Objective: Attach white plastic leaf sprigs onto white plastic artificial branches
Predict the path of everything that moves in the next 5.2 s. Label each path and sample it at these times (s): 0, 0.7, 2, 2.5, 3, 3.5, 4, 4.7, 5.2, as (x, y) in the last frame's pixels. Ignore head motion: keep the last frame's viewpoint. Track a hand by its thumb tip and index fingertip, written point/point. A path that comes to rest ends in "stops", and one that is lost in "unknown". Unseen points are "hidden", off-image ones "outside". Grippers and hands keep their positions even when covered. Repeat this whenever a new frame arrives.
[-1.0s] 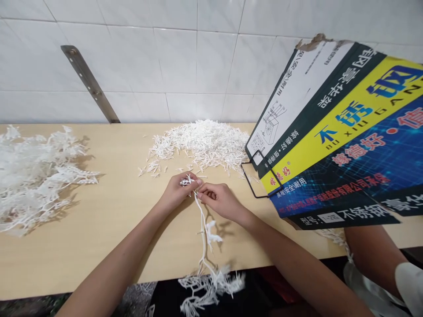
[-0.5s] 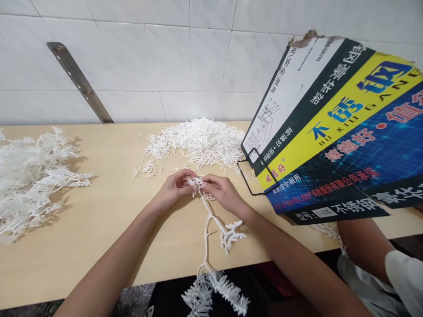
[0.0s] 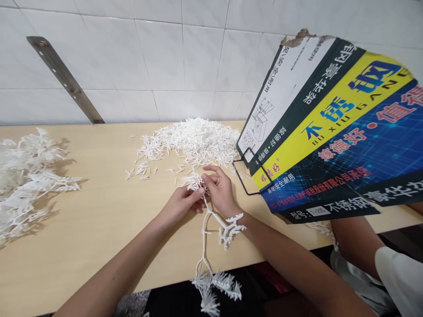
white plastic branch with leaf sprigs: (205, 225) (204, 220) (188, 234) (195, 230) (195, 235) (190, 238) (190, 234) stops
left hand: (205, 186)/(204, 198) (206, 192)/(208, 193) (198, 189)/(185, 206) (198, 185)/(194, 201) (201, 193)/(193, 207) (200, 191)/(196, 205) (201, 189)/(194, 206) (199, 190)/(195, 203) (199, 190)/(190, 201)
right hand: (201, 174)/(203, 170) (206, 172)/(205, 169) (203, 185)/(208, 194) (195, 184)/(195, 184) (198, 189)/(200, 193) (209, 174)/(206, 177) (200, 184)/(197, 189) (202, 183)/(193, 176) (205, 172)/(207, 180)

